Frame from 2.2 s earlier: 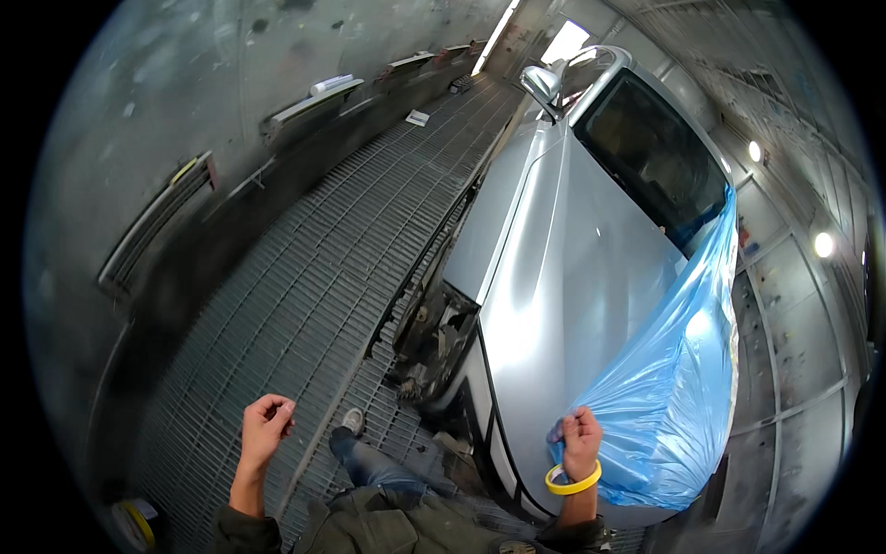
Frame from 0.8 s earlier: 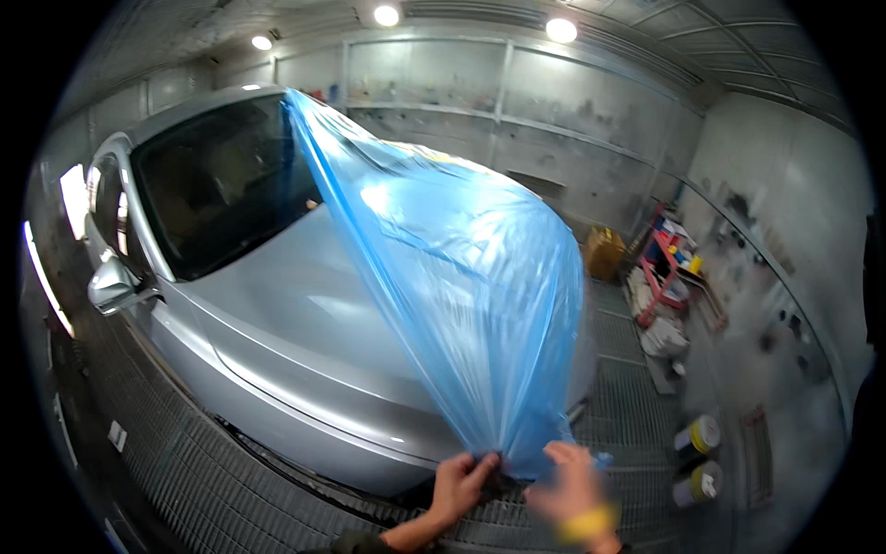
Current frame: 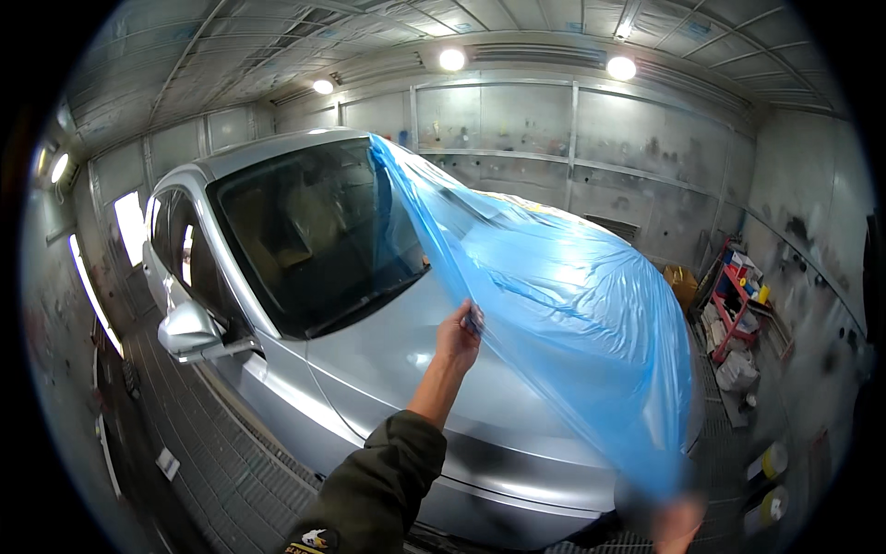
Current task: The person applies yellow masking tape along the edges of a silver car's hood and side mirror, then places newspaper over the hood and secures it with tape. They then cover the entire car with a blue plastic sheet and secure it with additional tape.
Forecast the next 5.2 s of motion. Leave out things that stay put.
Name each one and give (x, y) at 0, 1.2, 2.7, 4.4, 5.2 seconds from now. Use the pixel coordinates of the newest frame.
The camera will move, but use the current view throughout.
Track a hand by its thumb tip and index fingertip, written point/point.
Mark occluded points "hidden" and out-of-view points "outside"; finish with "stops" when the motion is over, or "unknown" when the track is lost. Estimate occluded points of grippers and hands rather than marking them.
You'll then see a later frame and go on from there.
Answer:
blue plastic sheet: (561, 298) (495, 291) (369, 257) (306, 273) (436, 319)
yellow masking tape roll: hidden (485, 537) (322, 476) (286, 497) outside
left hand: (472, 302)/(476, 307) (355, 234)/(355, 240) (298, 164)/(305, 165) (187, 215)/(188, 219) (223, 274)/(222, 272)
right hand: (664, 511)/(673, 504) (463, 458)/(466, 455) (329, 397)/(325, 377) (304, 424)/(308, 417) (428, 494)/(433, 499)

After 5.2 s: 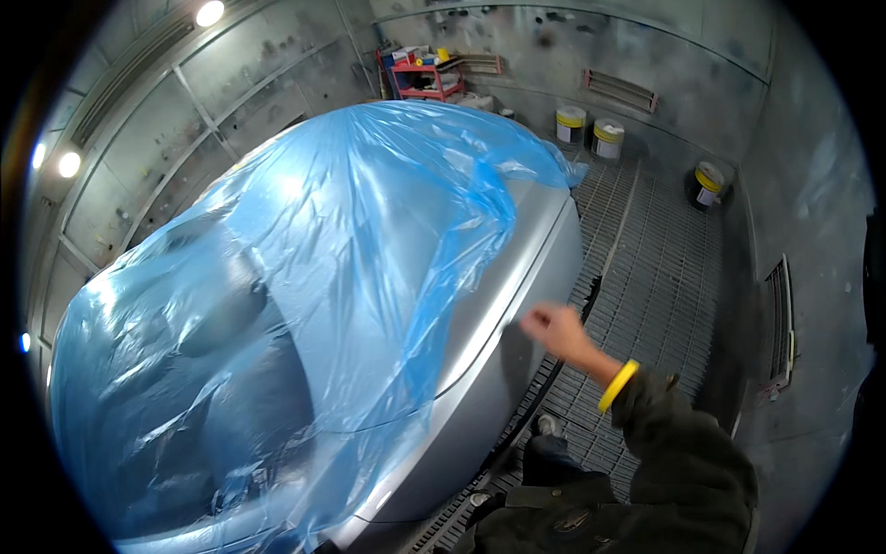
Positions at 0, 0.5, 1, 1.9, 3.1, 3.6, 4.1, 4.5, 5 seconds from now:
blue plastic sheet: (298, 305) (355, 266) (438, 171) (517, 74) (412, 187) (403, 233) (368, 257) (324, 288) (324, 288)
yellow masking tape roll: (619, 385) (618, 233) (671, 173) (653, 89) (628, 220) (616, 220) (615, 230) (641, 252) (657, 271)
left hand: outside (307, 517)/(285, 501) (471, 371)/(436, 334) (405, 269)/(397, 235) (521, 314)/(507, 294) (536, 330)/(514, 322) (550, 350)/(532, 339) (652, 273)/(632, 280) (676, 286)/(638, 285)
right hand: (529, 324)/(531, 324) (569, 189)/(573, 205) (621, 117)/(625, 125) (605, 29)/(607, 36) (595, 204)/(595, 207) (590, 217)/(591, 217) (598, 224)/(598, 227) (606, 261)/(609, 264) (625, 283)/(633, 288)

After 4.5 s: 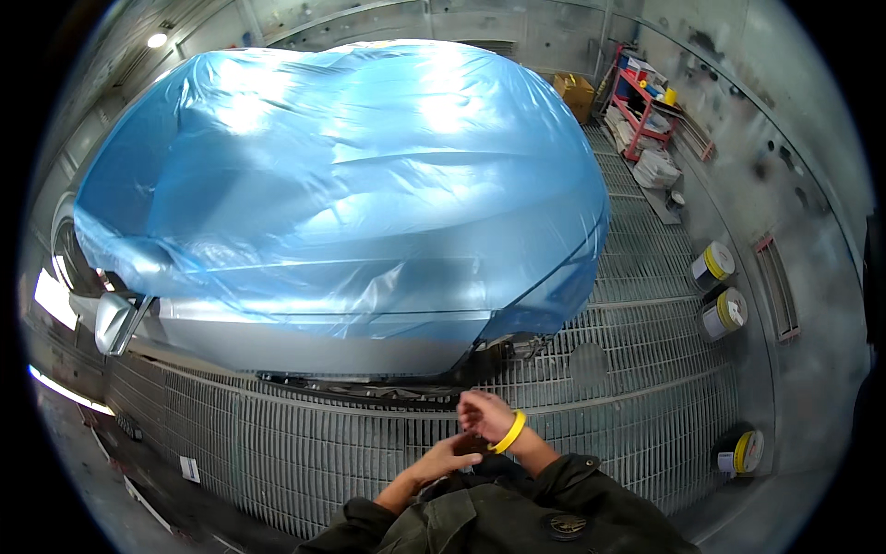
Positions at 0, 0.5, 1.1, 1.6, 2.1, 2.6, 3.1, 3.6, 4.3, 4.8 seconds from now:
blue plastic sheet: (353, 194) (353, 194) (353, 194) (353, 194) (353, 194) (353, 194) (353, 194) (336, 184) (339, 187) (353, 201)
yellow masking tape roll: (508, 432) (451, 459) (374, 440) (382, 422) (420, 426) (424, 421) (457, 386) (443, 379) (442, 389) (434, 423)
left hand: (476, 455)/(477, 436) (448, 489)/(443, 443) (390, 465)/(356, 420) (379, 446)/(363, 425) (412, 442)/(407, 435) (411, 423)/(407, 419) (410, 383)/(410, 374) (420, 372)/(424, 371) (441, 341)/(446, 343) (436, 355)/(445, 359)
right hand: (468, 394)/(465, 400) (395, 420)/(393, 431) (389, 448)/(373, 443) (388, 450)/(385, 436) (417, 450)/(419, 441) (423, 436)/(419, 423) (449, 365)/(444, 380) (441, 339)/(435, 359) (447, 354)/(439, 366) (443, 395)/(429, 398)

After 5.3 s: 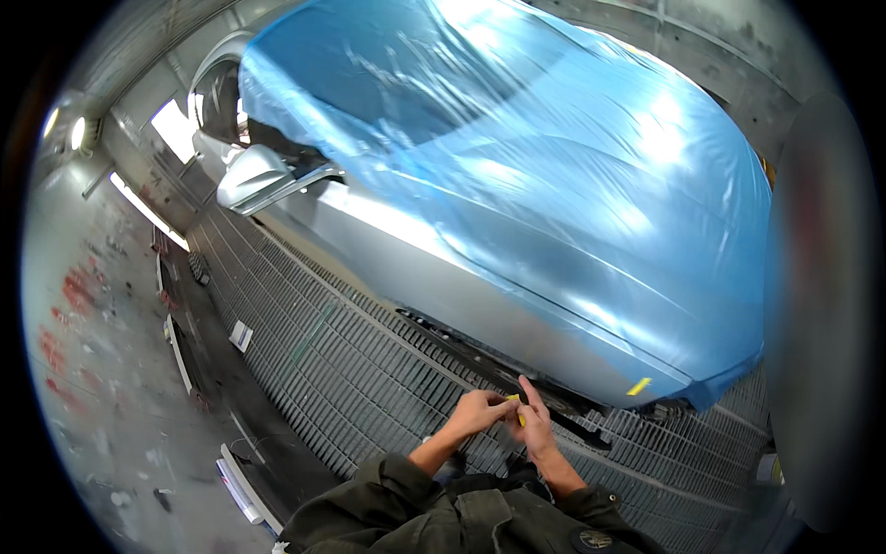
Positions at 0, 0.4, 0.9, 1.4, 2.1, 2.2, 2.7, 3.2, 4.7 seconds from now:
blue plastic sheet: (540, 180) (540, 180) (540, 180) (461, 120) (447, 117) (443, 117) (441, 116) (435, 113) (435, 113)
yellow masking tape roll: (518, 413) (400, 384) (382, 320) (375, 281) (356, 250) (359, 250) (351, 255) (356, 270) (324, 274)
left hand: (513, 402)/(501, 403) (390, 364)/(389, 364) (375, 215)/(381, 223) (353, 177)/(363, 173) (365, 221)/(368, 225) (363, 221)/(366, 225) (371, 227)/(358, 234) (374, 233)/(361, 238) (304, 255)/(305, 253)
right hand: (517, 406)/(518, 379) (394, 372)/(396, 359) (379, 301)/(372, 312) (381, 266)/(370, 272) (368, 221)/(359, 234) (372, 220)/(362, 233) (366, 234)/(357, 243) (373, 249)/(362, 253) (336, 287)/(356, 264)

